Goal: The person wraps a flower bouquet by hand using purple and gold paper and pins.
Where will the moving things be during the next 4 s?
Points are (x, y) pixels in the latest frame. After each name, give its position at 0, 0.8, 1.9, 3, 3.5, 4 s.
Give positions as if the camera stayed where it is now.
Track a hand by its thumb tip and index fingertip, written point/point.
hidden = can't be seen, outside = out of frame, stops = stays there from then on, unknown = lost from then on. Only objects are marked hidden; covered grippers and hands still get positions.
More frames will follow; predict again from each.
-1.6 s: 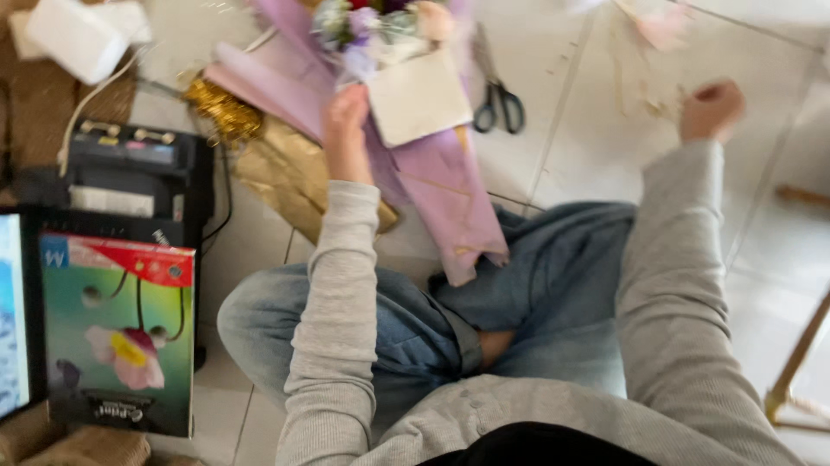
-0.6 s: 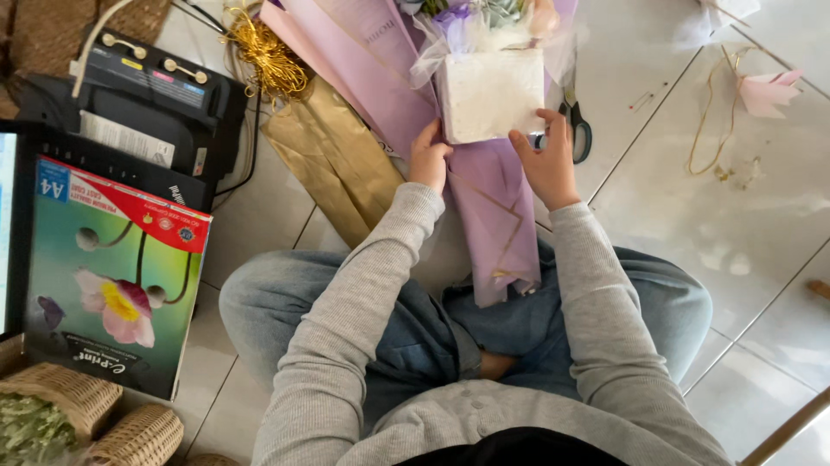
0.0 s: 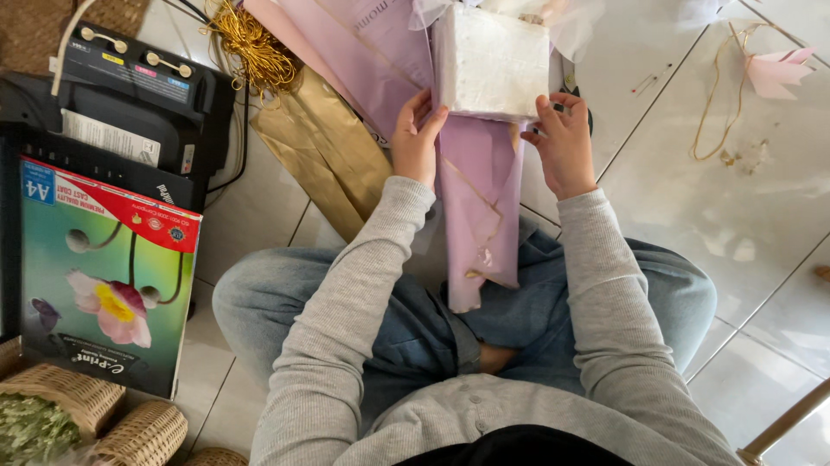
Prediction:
flower bouquet on white foam block: (495, 61) (509, 64) (475, 112) (467, 132) stops
purple wrapping paper with gold trim: (477, 166) (468, 163) (456, 174) (456, 178) stops
left hand: (448, 110)/(430, 94) (417, 120)/(401, 111) (430, 198)/(439, 200) (430, 193)/(441, 198) (433, 193)/(443, 206) (453, 188)/(456, 188)
right hand: (544, 105)/(553, 105) (567, 100)/(542, 98) (522, 119)/(518, 115) (464, 213)/(466, 209) (468, 211)/(468, 208) (473, 210)/(469, 214)

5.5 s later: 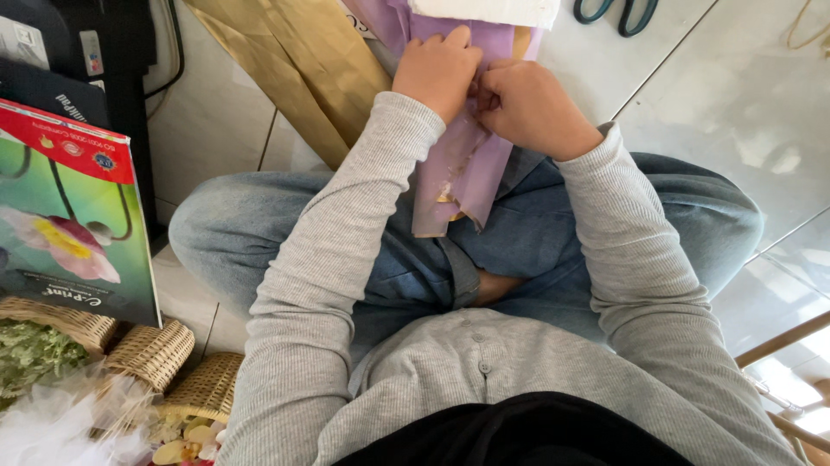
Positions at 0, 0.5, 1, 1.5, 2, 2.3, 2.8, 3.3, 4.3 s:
left hand: (464, 76)/(465, 80) (465, 71)/(473, 72) (444, 100)/(459, 110) (445, 101)/(445, 105) (449, 102)/(452, 106) (451, 98)/(452, 101) (457, 99)/(453, 99) (453, 103)/(446, 97) (479, 138)/(460, 114)
right hand: (487, 117)/(493, 119) (492, 117)/(492, 121) (485, 124)/(485, 116) (480, 118)/(476, 117) (477, 117)/(479, 122) (481, 116)/(476, 117) (480, 115)/(474, 114) (480, 118)/(471, 123) (484, 110)/(483, 105)

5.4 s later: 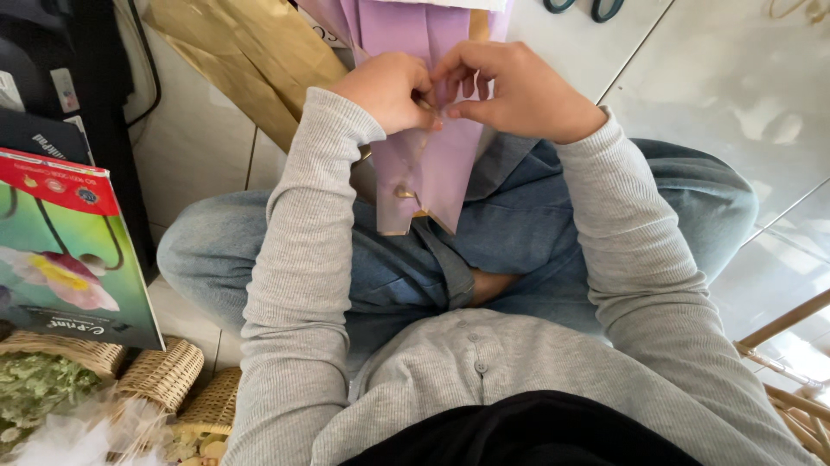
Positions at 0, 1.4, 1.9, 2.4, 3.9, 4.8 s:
purple wrapping paper with gold trim: (431, 78) (431, 82) (443, 87) (429, 89) (463, 89) (456, 80)
left hand: (445, 134)/(424, 126) (433, 130)/(421, 128) (433, 138)/(422, 129) (451, 120)/(436, 114) (461, 190)/(450, 172) (435, 150)/(438, 157)

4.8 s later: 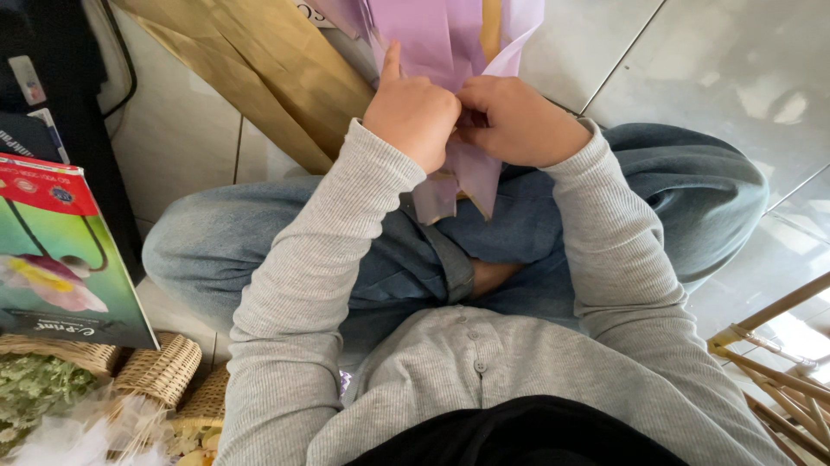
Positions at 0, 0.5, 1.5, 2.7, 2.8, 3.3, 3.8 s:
purple wrapping paper with gold trim: (451, 62) (446, 57) (440, 53) (429, 42) (430, 44) (419, 49) (421, 86)
left hand: (430, 138)/(433, 145) (421, 132)/(428, 139) (410, 122)/(420, 126) (390, 121)/(414, 115) (388, 109)/(416, 107) (399, 88)/(408, 88) (402, 85)/(417, 70)
right hand: (472, 138)/(466, 133) (456, 142)/(446, 132) (451, 137)/(461, 131) (442, 119)/(446, 117) (442, 123)/(437, 113) (441, 116)/(433, 100) (431, 127)/(440, 114)

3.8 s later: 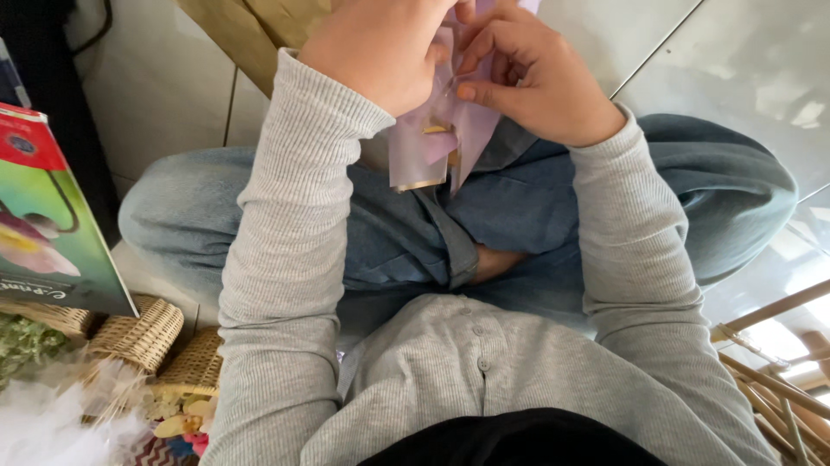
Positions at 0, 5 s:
purple wrapping paper with gold trim: (454, 45) (454, 78)
left hand: (432, 42)/(453, 25) (401, 83)/(410, 83)
right hand: (459, 95)/(471, 81) (465, 69)/(505, 66)

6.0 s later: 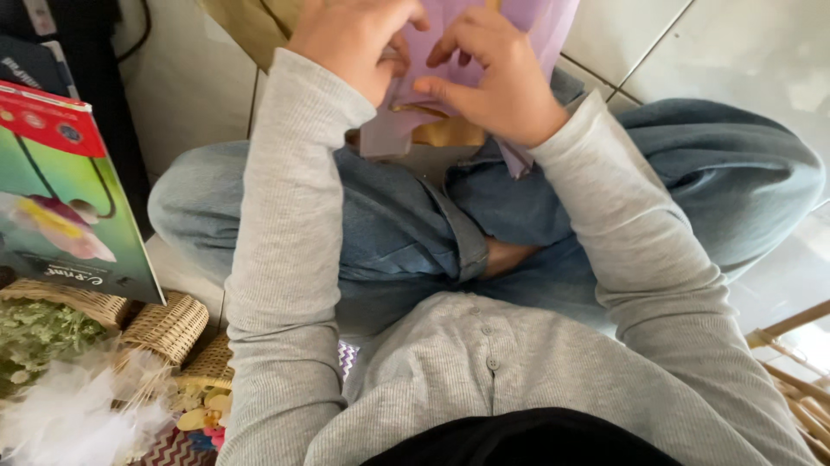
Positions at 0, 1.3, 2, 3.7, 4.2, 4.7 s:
purple wrapping paper with gold trim: (447, 32) (478, 13) (473, 4) outside (511, 4) (508, 6)
left hand: (396, 67)/(414, 34) (442, 8)/outside (433, 46)/(426, 31) (425, 34)/(436, 16) (436, 40)/(445, 19) (473, 31)/(471, 34)
right hand: (420, 91)/(438, 73) (423, 103)/(427, 116) (449, 60)/(460, 56) unknown

